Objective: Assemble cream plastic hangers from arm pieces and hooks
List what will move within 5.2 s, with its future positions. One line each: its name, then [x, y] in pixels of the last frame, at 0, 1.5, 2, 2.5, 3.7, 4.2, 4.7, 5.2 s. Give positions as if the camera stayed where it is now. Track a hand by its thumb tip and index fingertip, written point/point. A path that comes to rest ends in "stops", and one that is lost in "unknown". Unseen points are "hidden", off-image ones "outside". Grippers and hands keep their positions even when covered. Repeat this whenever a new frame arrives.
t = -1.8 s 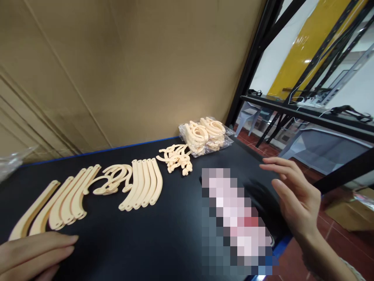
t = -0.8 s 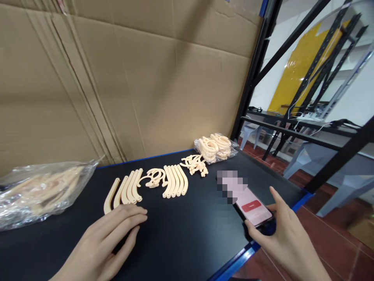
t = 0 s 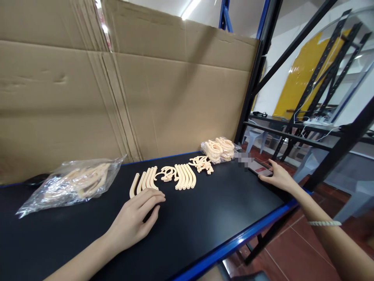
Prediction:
cream plastic hanger arm: [134, 184] [134, 184] [134, 184] [134, 184] [129, 175] [155, 193] [146, 186] [144, 200]
cream plastic hanger hook: hidden hidden hidden hidden [183, 156] [171, 181] [171, 179] [170, 183]
left hand: [157, 206]/[166, 202] [161, 187]/[154, 168] unknown

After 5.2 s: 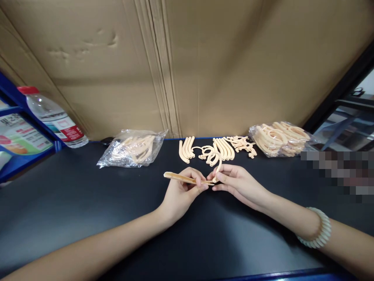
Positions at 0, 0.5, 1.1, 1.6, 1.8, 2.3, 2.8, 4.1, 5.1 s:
cream plastic hanger arm: [187, 180] [187, 182] [189, 183] [188, 180] [187, 174] [186, 170] stops
cream plastic hanger hook: [219, 169] [217, 169] [219, 170] [221, 170] [222, 169] [210, 164] [207, 162] [195, 167] [201, 166]
cream plastic hanger arm: [215, 151] [215, 151] [215, 151] [215, 151] [215, 151] [215, 151] [215, 148] [224, 158] [221, 163]
left hand: [209, 185]/[200, 189] [209, 184]/[202, 190] [214, 188]/[205, 194] [216, 188]/[204, 190] [211, 183]/[198, 176] [210, 180]/[198, 172] [209, 179]/[197, 172] [210, 182]/[201, 176] [213, 186]/[202, 180]
right hand: [215, 174]/[215, 179] [213, 176]/[215, 181] [211, 179]/[220, 184] [210, 179]/[218, 183] [210, 179]/[219, 184] [217, 163]/[212, 162] [214, 163]/[212, 163] [215, 178]/[214, 172] [212, 184]/[215, 181]

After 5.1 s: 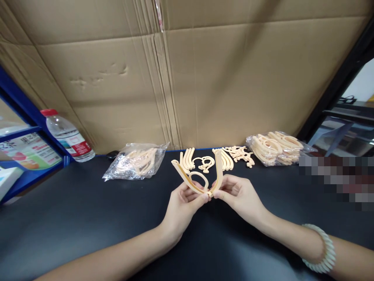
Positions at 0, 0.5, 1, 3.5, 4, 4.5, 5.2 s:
cream plastic hanger arm: [188, 181] [182, 175] [193, 194] [191, 183] stops
cream plastic hanger hook: [200, 177] [203, 166] [213, 175] [209, 167] stops
cream plastic hanger arm: [219, 173] [225, 176] [234, 190] [227, 177] stops
left hand: [212, 196]/[202, 190] [204, 185]/[196, 183] [186, 193]/[187, 188] unknown
right hand: [211, 194]/[214, 191] [224, 186]/[223, 176] [241, 190]/[240, 188] [260, 155]/[245, 155] [262, 152]/[247, 149] [206, 154]/[206, 153] [206, 154]/[205, 156]

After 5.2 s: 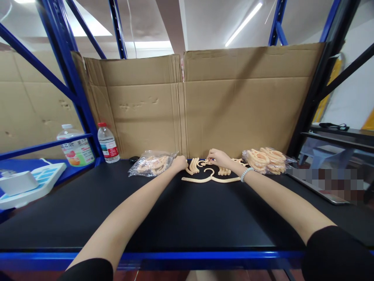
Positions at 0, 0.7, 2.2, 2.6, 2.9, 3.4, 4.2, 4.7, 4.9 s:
cream plastic hanger arm: [190, 163] [191, 159] [201, 176] [202, 177] [202, 178] [198, 175] [195, 175] stops
cream plastic hanger hook: [209, 161] [216, 162] [218, 174] [219, 174] [222, 172] [214, 170] [210, 170] [207, 171] [205, 172]
cream plastic hanger arm: [221, 171] [221, 171] [221, 171] [221, 171] [221, 171] [221, 171] [221, 165] [219, 163] [219, 163]
right hand: [209, 160]/[208, 162] [222, 160]/[220, 161] [216, 176]/[219, 178] [214, 176]/[220, 178] [214, 176]/[221, 178] [211, 180]/[216, 183] [221, 160]/[219, 162] [221, 172]/[223, 159] [219, 176]/[218, 168]

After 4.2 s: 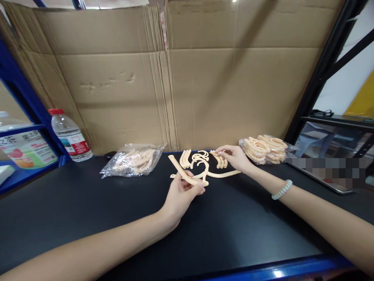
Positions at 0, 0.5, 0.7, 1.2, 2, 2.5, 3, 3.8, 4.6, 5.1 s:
cream plastic hanger arm: [185, 174] [184, 175] [184, 174] [185, 174] [186, 174] [179, 161] [188, 182] stops
cream plastic hanger hook: [204, 165] [201, 167] [197, 169] [198, 176] [202, 168] [204, 151] [209, 164] stops
cream plastic hanger arm: [217, 158] [216, 157] [215, 157] [218, 166] [218, 164] [223, 167] [224, 180] [225, 178] stops
left hand: [206, 183]/[193, 177] [206, 183]/[193, 175] [207, 185]/[194, 176] [210, 188]/[199, 179] [211, 187]/[199, 182] [189, 163]/[184, 162] [182, 179]/[179, 177] [182, 179]/[187, 177] [179, 168]/[181, 168] [179, 170]/[181, 169]
right hand: [218, 153]/[215, 155] [220, 169]/[220, 151] [216, 175]/[214, 163] [211, 186]/[209, 179] [209, 187]/[214, 184] [230, 169]/[229, 165] [231, 180]/[232, 177] [234, 178]/[232, 175] [236, 165]/[233, 168] [239, 167]/[235, 170]

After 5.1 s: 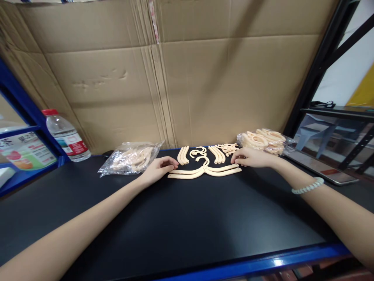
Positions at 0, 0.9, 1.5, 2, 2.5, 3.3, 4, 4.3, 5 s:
cream plastic hanger arm: [179, 156] [179, 156] [179, 156] [178, 157] [175, 157] [171, 151] [182, 175] [183, 178] [183, 171]
cream plastic hanger hook: [202, 150] [202, 150] [202, 150] [202, 150] [198, 149] [215, 138] [209, 167] [208, 169] [212, 161]
left hand: [176, 167]/[178, 166] [176, 167]/[178, 167] [175, 166]/[178, 166] [172, 160]/[180, 157] [174, 164]/[179, 164] [174, 160]/[178, 161] [199, 179]/[188, 176] [199, 181]/[189, 180] [200, 177]/[189, 173]
right hand: [236, 162]/[232, 165] [235, 162]/[233, 165] [234, 162]/[232, 165] [218, 150]/[216, 152] [196, 153]/[197, 151] [210, 149]/[213, 148] [205, 173]/[205, 176] stops

